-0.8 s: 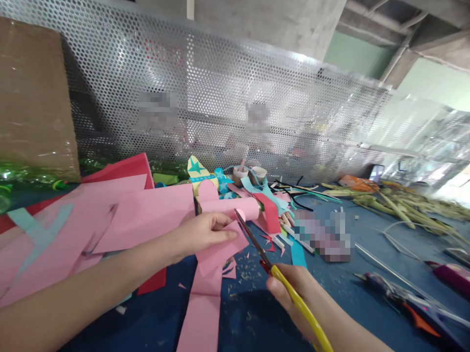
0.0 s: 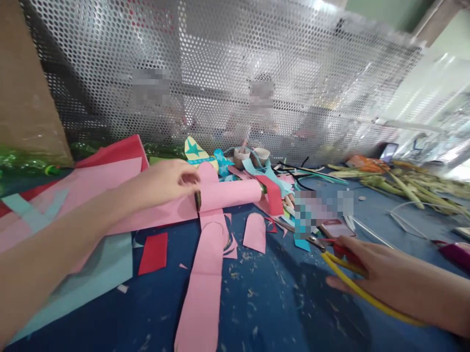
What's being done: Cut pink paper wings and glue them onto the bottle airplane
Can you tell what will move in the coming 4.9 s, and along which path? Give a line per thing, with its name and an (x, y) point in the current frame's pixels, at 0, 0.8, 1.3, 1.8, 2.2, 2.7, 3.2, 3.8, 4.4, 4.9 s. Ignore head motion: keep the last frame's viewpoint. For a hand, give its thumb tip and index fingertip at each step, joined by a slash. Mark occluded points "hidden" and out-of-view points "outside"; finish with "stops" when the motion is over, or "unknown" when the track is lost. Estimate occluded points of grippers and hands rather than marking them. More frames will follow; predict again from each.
scissors with red and yellow handles: (325, 250) (319, 263) stops
blue hot glue gun: (429, 293) (429, 293) (429, 293) (429, 293) (429, 293) (429, 293) (429, 293) (429, 293) (429, 293) (418, 277)
long rounded pink paper wing: (203, 288) (209, 299) (258, 299) (255, 300) (242, 246) (251, 268) (253, 271) (251, 270) (226, 233) (223, 226)
short rounded pink paper fin: (255, 233) (257, 227) (294, 239) (302, 240) (307, 251) (265, 281) (265, 278) (263, 276) (239, 235) (235, 230)
left hand: (197, 189)/(198, 187) (189, 290)/(227, 273) (241, 309)/(255, 258) (225, 297)/(260, 285) (240, 254)/(251, 253) (236, 259)/(252, 234) (237, 266)/(254, 209) (237, 258)/(265, 244) (238, 252)/(221, 272) (237, 248)/(220, 270)
right hand: (327, 277)/(327, 261) (262, 215)/(257, 218) (300, 245)/(292, 246) (302, 244)/(290, 232) (306, 241)/(299, 242) (262, 273)/(250, 270) (261, 269)/(249, 265) (260, 272)/(247, 267) (281, 224)/(270, 237) (400, 274)/(427, 294)

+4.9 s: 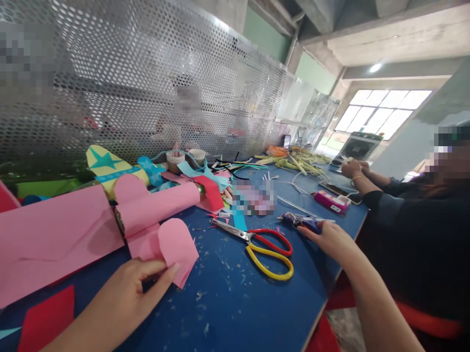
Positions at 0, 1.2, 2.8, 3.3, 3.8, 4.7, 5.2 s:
blue hot glue gun: (307, 225) (238, 272) (231, 262) (230, 262) (231, 259) (236, 244) (301, 209)
left hand: (179, 267)/(164, 300) (179, 272)/(151, 308) (176, 271)/(157, 307) (177, 271)/(156, 306) (178, 269)/(155, 304) (176, 269)/(153, 302) (177, 266)/(157, 298)
right hand: (300, 227)/(313, 233) (225, 297)/(238, 288) (225, 277)/(241, 279) (222, 284)/(237, 280) (226, 277)/(243, 278) (231, 258)/(243, 258) (292, 211)/(294, 226)

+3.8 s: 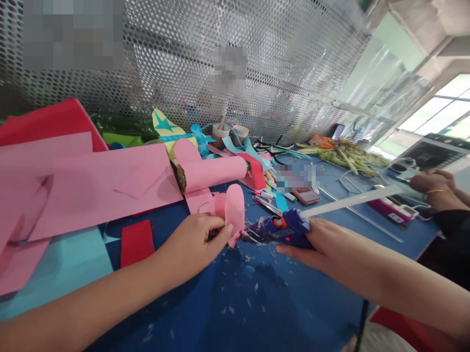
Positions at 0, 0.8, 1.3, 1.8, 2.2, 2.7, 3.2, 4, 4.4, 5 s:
blue hot glue gun: (285, 230) (289, 217) (374, 200) (372, 216) (366, 219) (357, 225) stops
long rounded pink paper wing: (220, 208) (220, 207) (218, 204) (215, 201) (219, 205) (254, 223) (253, 238) (253, 242) stops
short rounded pink paper fin: (234, 208) (235, 208) (234, 207) (233, 203) (238, 207) (223, 212) stops
left hand: (233, 225)/(214, 247) (230, 225)/(212, 245) (232, 222)/(214, 243) (232, 223)/(218, 240) (234, 220)/(216, 242) (230, 229)/(236, 231) (224, 239)/(237, 232) (221, 243)/(238, 232) (220, 244)/(237, 232) (220, 244)/(237, 247)
right hand: (277, 244)/(291, 250) (281, 230)/(290, 234) (355, 200)/(353, 217) (356, 209)/(376, 233) (303, 212)/(298, 195) (265, 226)/(268, 222) (261, 245)/(260, 239) (262, 237)/(260, 242) (260, 239)/(257, 243) (260, 240)/(256, 245)

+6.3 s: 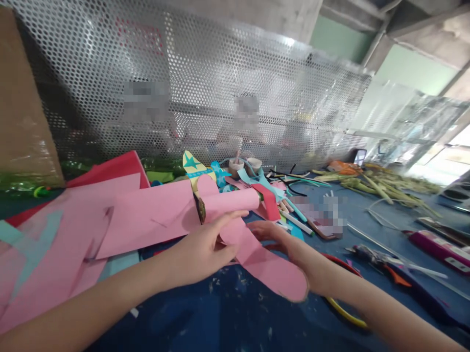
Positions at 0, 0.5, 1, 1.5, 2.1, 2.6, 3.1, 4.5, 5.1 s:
blue hot glue gun: (397, 274) (397, 274) (397, 274) (397, 274) (397, 274) (397, 274) (397, 274) (405, 265) (353, 236)
long rounded pink paper wing: (261, 264) (242, 246) (269, 215) (269, 198) (224, 211) (222, 209) (224, 212) (222, 192) (221, 207)
short rounded pink paper fin: (234, 233) (224, 226) (258, 192) (250, 179) (213, 193) (218, 191) (217, 184) (220, 177) (218, 185)
left hand: (236, 245)/(246, 214) (211, 200)/(214, 183) (210, 224)/(206, 196) (215, 221)/(215, 205) (207, 218)/(211, 199) (212, 205)/(213, 204) (212, 200)/(221, 177) (220, 195)/(213, 196) (215, 200)/(215, 205)
right hand: (263, 276)/(250, 230) (248, 241)/(244, 236) (283, 209)/(275, 209) (274, 197)/(270, 196) (223, 202)/(225, 202) (220, 199)/(219, 199) (219, 194)/(218, 190) (389, 266)/(402, 278) (296, 246)/(292, 241)

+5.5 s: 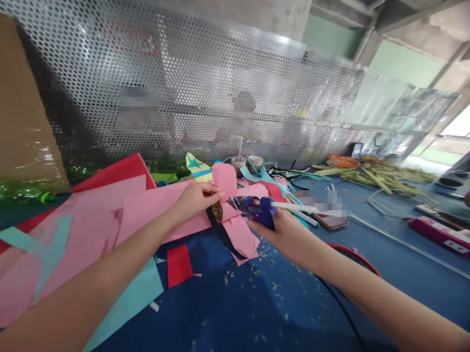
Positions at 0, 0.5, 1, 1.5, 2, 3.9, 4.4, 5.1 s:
blue hot glue gun: (258, 209) (255, 208) (257, 207) (258, 205) (263, 204) (353, 204) hidden hidden
long rounded pink paper wing: (229, 203) (229, 205) (229, 204) (229, 205) (230, 206) (229, 199) (231, 194) (230, 198)
right hand: (249, 221)/(246, 214) (245, 220)/(241, 215) (247, 218)/(243, 211) (248, 218)/(247, 215) (255, 216)/(252, 207) (335, 203)/(331, 212) unknown

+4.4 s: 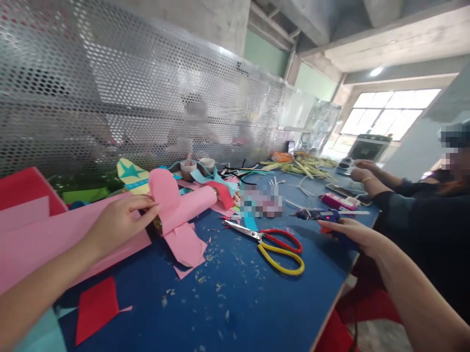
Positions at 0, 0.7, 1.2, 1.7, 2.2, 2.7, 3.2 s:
long rounded pink paper wing: (170, 208) (170, 212) (168, 214) (172, 219) (174, 218) (174, 220) (178, 225)
left hand: (158, 209)/(160, 213) (157, 210)/(158, 220) (155, 214)/(159, 221) (150, 216)/(162, 217) (152, 217)/(157, 226) (149, 212)/(155, 221) (156, 218)/(155, 218)

